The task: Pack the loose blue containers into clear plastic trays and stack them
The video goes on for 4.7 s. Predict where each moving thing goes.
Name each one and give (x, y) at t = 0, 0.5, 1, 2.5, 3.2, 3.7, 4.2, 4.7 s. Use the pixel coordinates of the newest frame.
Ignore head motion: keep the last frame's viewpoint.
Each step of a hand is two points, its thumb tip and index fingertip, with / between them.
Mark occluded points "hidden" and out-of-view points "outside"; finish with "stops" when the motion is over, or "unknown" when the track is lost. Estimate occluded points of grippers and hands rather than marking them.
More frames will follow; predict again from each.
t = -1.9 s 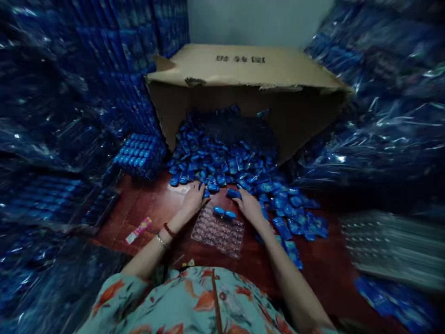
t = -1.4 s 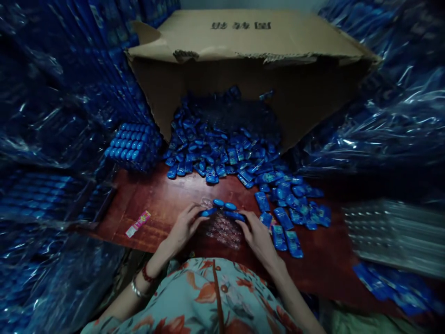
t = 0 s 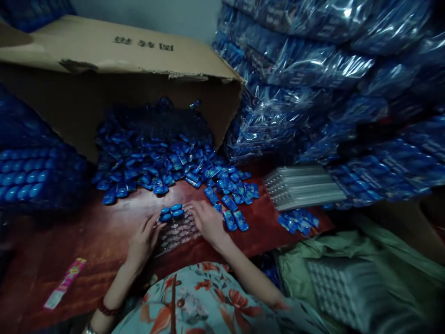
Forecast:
small blue container: hidden (160, 188) (138, 235) (156, 225) (137, 231) stops
small blue container: hidden (197, 191) (187, 219) (158, 223) stops
small blue container: hidden hidden hidden hidden hidden (127, 189) (120, 247) (123, 244)
small blue container: hidden hidden hidden hidden hidden (136, 186) (141, 231) (137, 233)
left hand: (160, 224)/(161, 211) (165, 188)/(158, 178) (138, 237)/(132, 230) (163, 231)/(163, 220) (134, 205)/(138, 195) (139, 193)/(142, 184) (129, 255)/(129, 243) (147, 253)/(156, 243)
right hand: (192, 210)/(191, 201) (198, 195)/(198, 187) (194, 221)/(191, 217) (207, 194)/(213, 185) (177, 189)/(175, 186) (154, 186)/(148, 181) (172, 229)/(162, 224) (165, 237)/(153, 235)

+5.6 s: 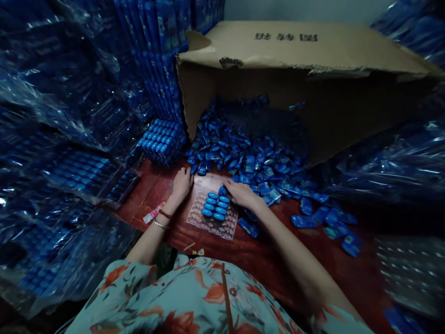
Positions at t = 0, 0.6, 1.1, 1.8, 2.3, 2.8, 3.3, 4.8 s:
small blue container: (193, 171) (201, 217) (205, 217) (209, 217) stops
small blue container: (223, 191) (229, 224) (226, 220) (221, 216) stops
small blue container: hidden hidden hidden (186, 164) (198, 170) (182, 202) (181, 223) (210, 222)
small blue container: hidden hidden hidden hidden hidden (250, 213) (243, 218) (220, 223)
left hand: (193, 175)/(193, 170) (194, 223)/(200, 217) (202, 227)/(208, 227) (193, 178)/(192, 173) (200, 176)/(201, 169) (181, 209)/(177, 198) (176, 225)/(178, 221) (208, 230)/(217, 222)
right hand: (228, 194)/(223, 187) (231, 229)/(229, 223) (220, 227)/(214, 221) (248, 231)/(255, 227) (258, 222)/(261, 215) (248, 213)/(253, 212) (246, 220)/(245, 215) (225, 230)/(219, 219)

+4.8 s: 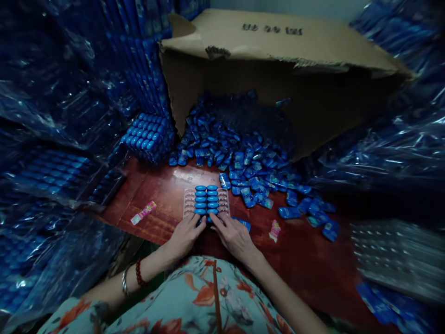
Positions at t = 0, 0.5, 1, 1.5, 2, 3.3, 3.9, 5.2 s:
small blue container: hidden hidden (175, 174) (184, 189) (190, 191) stops
small blue container: hidden hidden (240, 197) (222, 189) stops
small blue container: hidden hidden hidden hidden hidden (211, 169) (167, 196) (191, 194)
small blue container: hidden hidden hidden hidden hidden (252, 192) (226, 200) (224, 196)
left hand: (199, 227)/(208, 218) (178, 179)/(177, 168) (175, 178)/(176, 171) (180, 191)/(186, 185) (185, 194)/(193, 190) (213, 175)/(216, 165) (174, 201)/(166, 187) (189, 199)/(198, 196)
right hand: (216, 226)/(210, 215) (246, 204)/(246, 191) (244, 202)/(242, 196) (233, 192)/(220, 187) (229, 191)/(219, 188) (247, 193)/(249, 187) (231, 205)/(223, 200) (224, 201)/(219, 192)

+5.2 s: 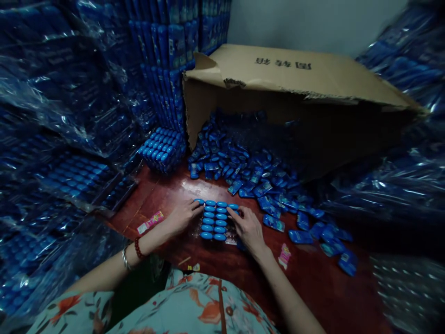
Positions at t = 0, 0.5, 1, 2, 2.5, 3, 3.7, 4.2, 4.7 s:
small blue container: hidden hidden (188, 193) (184, 217) (193, 216) (198, 215) stops
small blue container: hidden hidden (254, 204) (235, 227) (232, 218) stops
small blue container: hidden hidden hidden hidden hidden (246, 245) (247, 248) (246, 229) (233, 223)
left hand: (197, 213)/(206, 210) (213, 177)/(209, 164) (183, 197)/(191, 187) (185, 220)/(183, 215) (187, 220)/(195, 214) (194, 218)/(200, 214) (194, 218)/(202, 220) (185, 207)/(190, 199) (188, 200)/(187, 188)
right hand: (232, 218)/(227, 209) (230, 187)/(234, 179) (252, 202)/(250, 196) (242, 234)/(232, 226) (237, 223)/(228, 222) (249, 226)/(245, 215) (246, 251)/(249, 242) (253, 235)/(249, 225) (240, 230)/(230, 226)

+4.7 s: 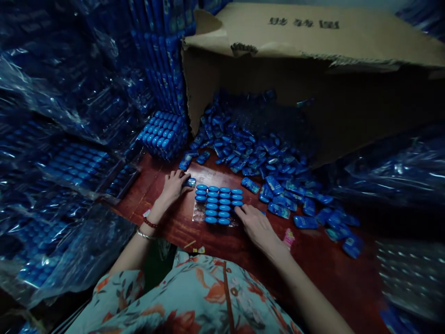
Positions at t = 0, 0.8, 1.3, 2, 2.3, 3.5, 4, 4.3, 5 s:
small blue container: (188, 182) (189, 212) (197, 201) (199, 202) (198, 202) (197, 202) hidden hidden hidden
small blue container: hidden (250, 185) (250, 185) (248, 184) (245, 184) (232, 218) stops
small blue container: hidden hidden hidden hidden hidden hidden hidden (202, 157) (194, 172)
small blue container: hidden (250, 214) (250, 211) (254, 215) (254, 215) (254, 215) (254, 215) (252, 213) (262, 228)
left hand: (190, 187)/(189, 175) (182, 215)/(184, 210) (190, 206)/(201, 199) (199, 207)/(206, 208) (196, 210)/(205, 204) (185, 216)/(194, 208) (196, 215)/(203, 215) (188, 203)/(197, 196) (193, 176)/(195, 168)
right hand: (244, 216)/(234, 212) (250, 218)/(247, 209) (247, 212)/(244, 206) (250, 186)/(247, 178) (245, 187)/(243, 179) (239, 223)/(230, 222) (240, 225)/(230, 217) (252, 217)/(249, 205) (254, 231)/(256, 222)

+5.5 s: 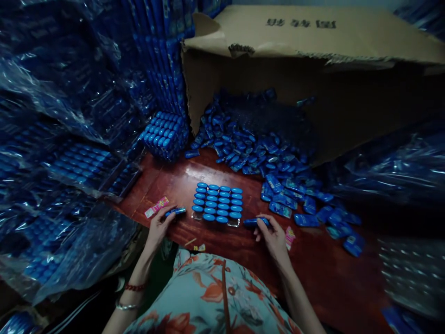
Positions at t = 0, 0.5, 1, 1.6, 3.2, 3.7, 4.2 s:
clear plastic tray: (217, 205) (217, 205) (217, 205) (217, 205) (154, 126) stops
small blue container: (176, 212) (183, 215) (197, 214) (197, 215) hidden hidden hidden
small blue container: (256, 223) (254, 228) (236, 222) (235, 220) hidden hidden hidden
left hand: (175, 212)/(176, 206) (180, 217)/(177, 209) (190, 220)/(200, 213) (191, 217)/(204, 212) (124, 133)/(131, 126) (123, 126)/(140, 131) unknown
right hand: (258, 219)/(257, 217) (258, 232)/(262, 221) (248, 232)/(231, 223) (243, 224)/(231, 219) (182, 131)/(184, 122) (186, 133)/(182, 128) (191, 132)/(194, 126)

